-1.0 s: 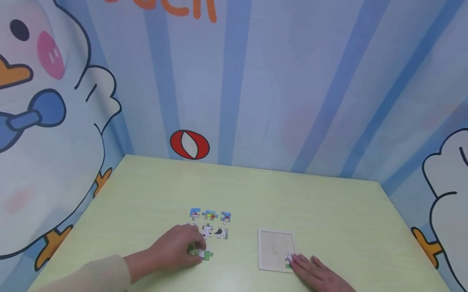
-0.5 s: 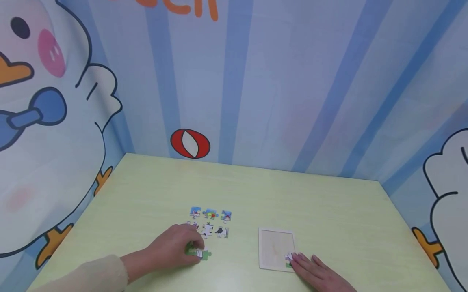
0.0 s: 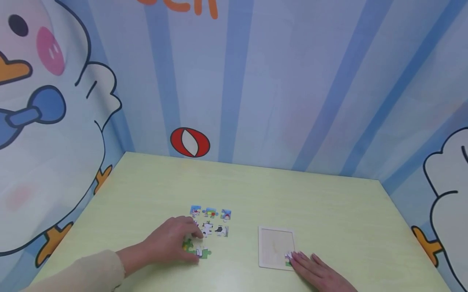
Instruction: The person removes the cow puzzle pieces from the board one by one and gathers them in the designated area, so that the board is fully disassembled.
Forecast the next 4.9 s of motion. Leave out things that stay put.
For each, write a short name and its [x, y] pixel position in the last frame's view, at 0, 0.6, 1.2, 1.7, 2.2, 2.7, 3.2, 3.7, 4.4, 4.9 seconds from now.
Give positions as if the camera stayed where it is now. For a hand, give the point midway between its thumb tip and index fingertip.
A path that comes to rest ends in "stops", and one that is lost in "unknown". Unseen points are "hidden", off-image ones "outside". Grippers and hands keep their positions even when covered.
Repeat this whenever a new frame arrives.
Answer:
left hand: [203, 243] [205, 246] [210, 243] [239, 237] [260, 241] [274, 243] [280, 248] [285, 251] stops
right hand: [286, 267] [286, 268] [287, 268] [287, 267] [286, 264] [289, 249] [287, 245] stops

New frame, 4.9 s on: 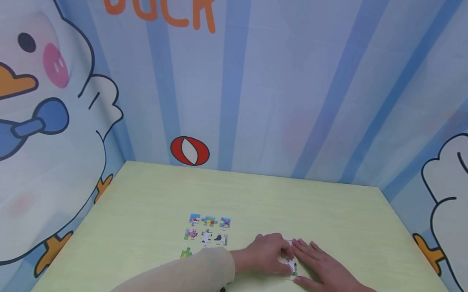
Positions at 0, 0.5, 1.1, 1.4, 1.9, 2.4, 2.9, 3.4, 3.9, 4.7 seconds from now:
green and white cow puzzle corner piece: [292, 268] [293, 267] [293, 267] [292, 264] [281, 258] [250, 250] [232, 249] [222, 253] [221, 258] [221, 261]
left hand: [286, 257] [288, 255] [290, 254] [289, 252] [279, 246] [251, 238] [235, 237] [225, 241] [223, 244] [221, 251]

